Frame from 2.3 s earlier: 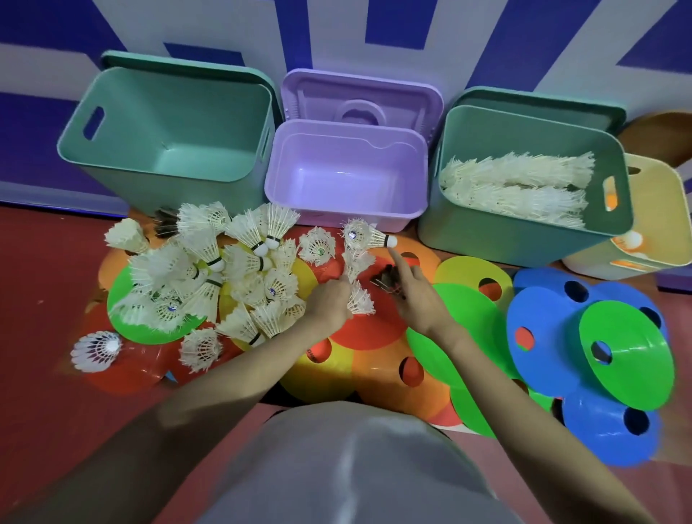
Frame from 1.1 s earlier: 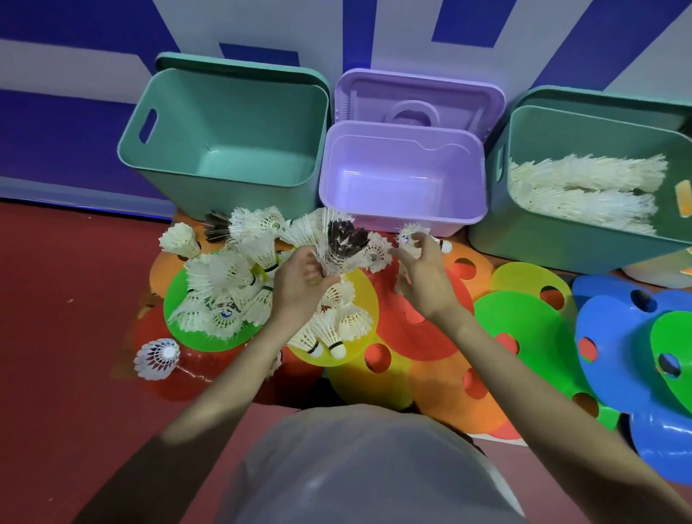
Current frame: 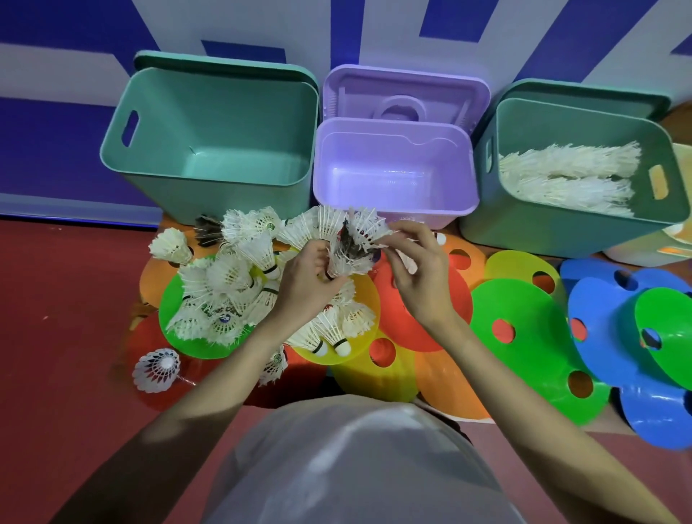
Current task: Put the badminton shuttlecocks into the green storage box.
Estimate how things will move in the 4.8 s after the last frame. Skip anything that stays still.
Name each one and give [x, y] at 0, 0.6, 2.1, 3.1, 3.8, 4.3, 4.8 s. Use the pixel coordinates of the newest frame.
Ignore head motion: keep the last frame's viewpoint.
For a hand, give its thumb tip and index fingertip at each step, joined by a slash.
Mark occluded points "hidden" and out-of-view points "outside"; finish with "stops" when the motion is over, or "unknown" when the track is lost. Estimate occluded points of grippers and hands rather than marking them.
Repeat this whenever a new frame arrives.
black feather shuttlecock: [351, 241] [350, 235] [342, 223] [337, 223] [376, 170] [375, 190] [367, 205]
stack of white shuttlecocks with a dark band: [348, 253] [352, 238] [354, 221] [349, 219] [395, 170] [389, 192] [380, 205]
white shuttlecock: [407, 259] [407, 265] [374, 210] [365, 210] hidden hidden hidden
white shuttlecock: [408, 232] [408, 232] [399, 236] [419, 223] [422, 168] hidden hidden
left hand: [350, 277]/[335, 250] [352, 263]/[338, 240] [345, 255]/[329, 232] [335, 252]/[322, 229] [358, 195]/[363, 152] [366, 200]/[359, 176] [346, 210]/[351, 202]
right hand: [389, 248]/[380, 241] [412, 266]/[420, 248] [420, 253]/[405, 227] [447, 217]/[443, 224] [445, 161]/[442, 167] [426, 185]/[420, 181] [410, 198]/[410, 194]

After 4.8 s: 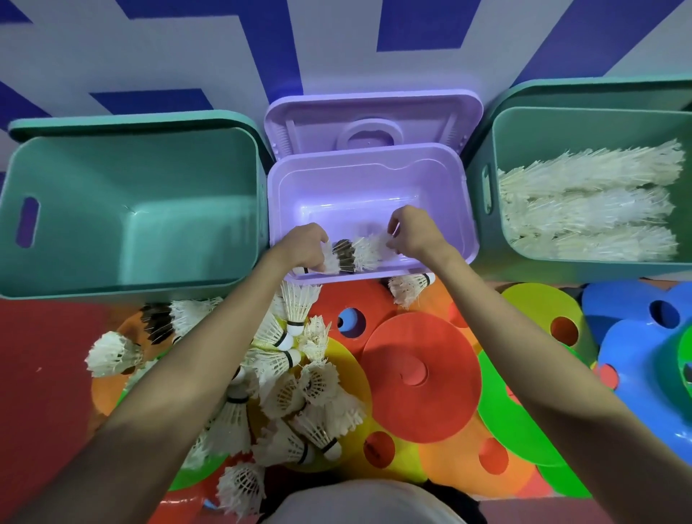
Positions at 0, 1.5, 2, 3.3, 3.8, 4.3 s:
white shuttlecock: [410, 286] [406, 288] [414, 295] [261, 343] hidden hidden
stack of white shuttlecocks: [298, 303] [308, 292] [310, 293] [262, 345] [263, 370] [279, 375]
white shuttlecock: hidden hidden hidden [314, 383] [322, 376] [357, 351]
left hand: [320, 268]/[325, 254] [318, 310]/[282, 287] [317, 308]/[281, 280] [273, 385]/[224, 351] [274, 406]/[228, 366] [289, 410]/[247, 362]
right hand: [395, 241]/[394, 235] [397, 300]/[435, 275] [428, 293]/[435, 291] [324, 402]/[338, 392] [333, 390]/[347, 400] [373, 360]/[379, 381]

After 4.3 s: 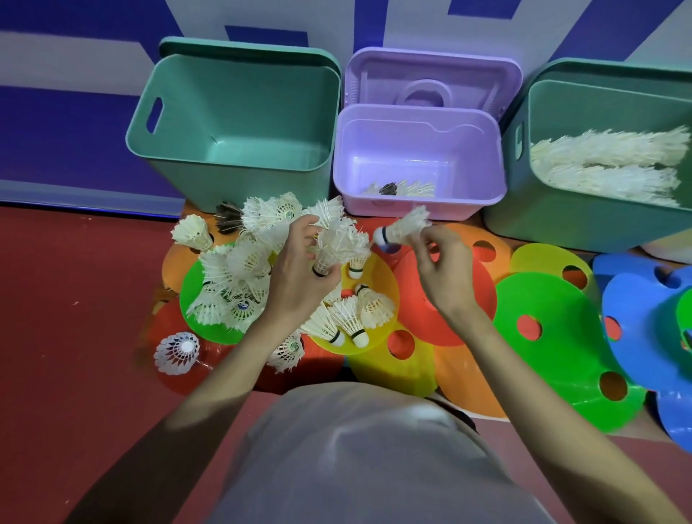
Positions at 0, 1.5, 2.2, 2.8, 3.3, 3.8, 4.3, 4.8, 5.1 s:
black feather shuttlecock: [388, 189] [388, 189] hidden hidden hidden hidden [394, 191] [458, 122] [544, 103]
stack of white shuttlecocks with a dark band: [402, 189] [402, 189] [402, 189] [402, 189] [402, 189] [402, 189] [399, 198] [458, 131] [555, 124]
stack of white shuttlecocks: [334, 247] [350, 244] [425, 214] [634, 102] [580, 122] [582, 114] stops
white shuttlecock: [403, 227] [361, 229] hidden hidden hidden hidden hidden hidden hidden
white shuttlecock: [374, 307] [370, 307] [479, 211] [667, 91] hidden hidden hidden hidden hidden
left hand: [342, 265]/[318, 219] [344, 271]/[338, 226] [397, 239]/[415, 197] [584, 129]/[605, 90] [543, 127]/[563, 111] [545, 93]/[554, 77] [379, 205]/[379, 180] [440, 133]/[447, 119] [559, 65]/[579, 63]
right hand: [415, 235]/[418, 254] [382, 303]/[374, 290] [494, 202]/[484, 214] outside [605, 135]/[601, 142] [593, 147]/[621, 119] [445, 184]/[445, 176] [497, 120]/[497, 93] [624, 104]/[641, 86]

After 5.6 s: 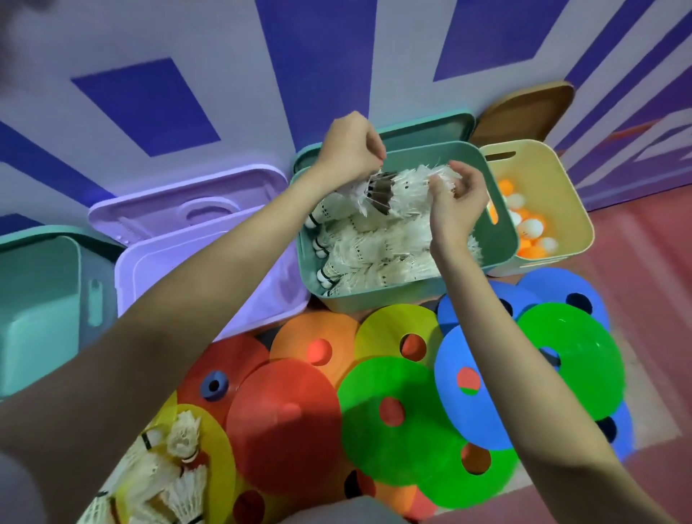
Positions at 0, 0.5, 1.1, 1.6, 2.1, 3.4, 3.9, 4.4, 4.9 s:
black feather shuttlecock: [379, 192] [437, 169] [407, 181] [408, 183] [405, 186] [405, 186] [405, 186] hidden hidden
stack of white shuttlecocks with a dark band: [402, 191] [457, 164] [425, 174] [431, 179] [433, 185] [433, 185] hidden hidden hidden
stack of white shuttlecocks: [337, 204] hidden hidden [371, 192] [349, 206] [349, 206] [349, 206] hidden hidden
white shuttlecock: hidden hidden hidden hidden hidden [100, 510] outside outside hidden
left hand: [370, 161]/[384, 158] [427, 157]/[433, 145] [400, 176]/[402, 161] [359, 208]/[360, 185] [203, 344]/[210, 321] outside outside outside outside
right hand: [435, 180]/[447, 166] [495, 149]/[504, 134] [452, 156]/[451, 152] [431, 196]/[457, 163] [291, 328]/[289, 298] [113, 513]/[117, 515] outside outside outside

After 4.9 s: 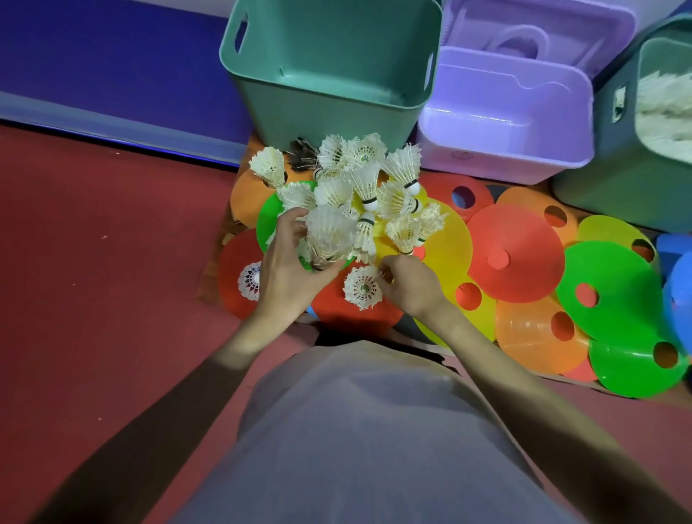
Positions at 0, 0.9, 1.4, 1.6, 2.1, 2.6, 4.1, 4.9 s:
stack of white shuttlecocks: [329, 234] [337, 226] [313, 217] [314, 213] [338, 209] [340, 213] outside [684, 121]
white shuttlecock: [364, 286] [345, 207] hidden hidden hidden hidden hidden hidden
white shuttlecock: [364, 184] [364, 184] [353, 183] [358, 170] [345, 185] [353, 191] hidden hidden
left hand: [346, 260]/[310, 213] [343, 258]/[319, 220] [321, 251]/[290, 218] [324, 246]/[290, 213] [344, 243]/[315, 205] [339, 251]/[312, 213] outside [637, 139]/[648, 106]
right hand: [380, 274]/[383, 277] [376, 191]/[369, 207] [356, 207]/[356, 207] [369, 185]/[371, 187] [372, 192]/[362, 183] [365, 243]/[367, 232] outside outside

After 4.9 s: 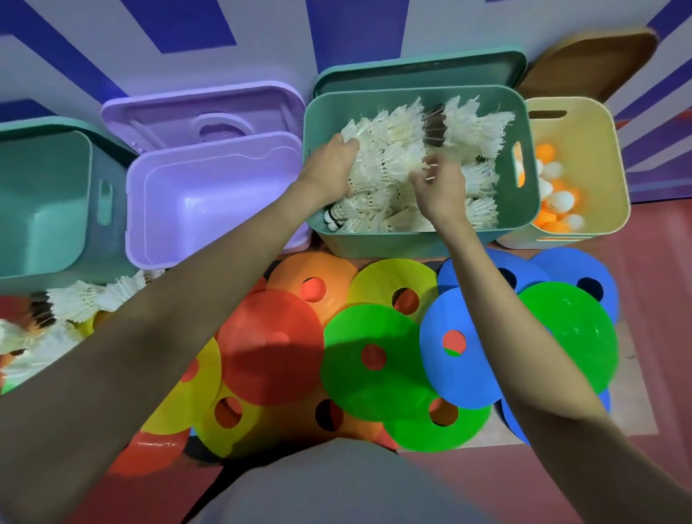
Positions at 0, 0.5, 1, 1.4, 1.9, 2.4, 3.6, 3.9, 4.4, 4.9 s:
stack of white shuttlecocks: [384, 165] [362, 170] [362, 170] [362, 170] hidden hidden hidden hidden hidden hidden
stack of white shuttlecocks: hidden hidden hidden hidden [58, 356] [20, 355] [27, 393] [47, 388] [61, 374] [66, 366]
white shuttlecock: hidden hidden hidden [95, 353] [95, 334] outside [25, 388] hidden hidden hidden
white shuttlecock: hidden hidden hidden [148, 366] [148, 366] [148, 366] [149, 368] [96, 349] [72, 360] hidden
white shuttlecock: hidden hidden hidden hidden [83, 392] [83, 392] [83, 392] [83, 392] [83, 392] [178, 343]
left hand: [350, 195]/[348, 158] [311, 184]/[309, 150] [150, 322]/[147, 300] [75, 369]/[72, 346] [65, 368]/[43, 347] [34, 368]/[22, 367] [41, 415]/[15, 378] [61, 407]/[31, 372] [71, 398]/[48, 358] [72, 394]/[47, 354]
right hand: [414, 173]/[424, 162] [376, 199]/[389, 171] [228, 332]/[218, 298] [148, 361]/[97, 327] [118, 339]/[115, 332] outside/[8, 336] [153, 394]/[139, 385] [84, 379]/[90, 381] [50, 392]/[59, 372] [175, 362]/[176, 337]

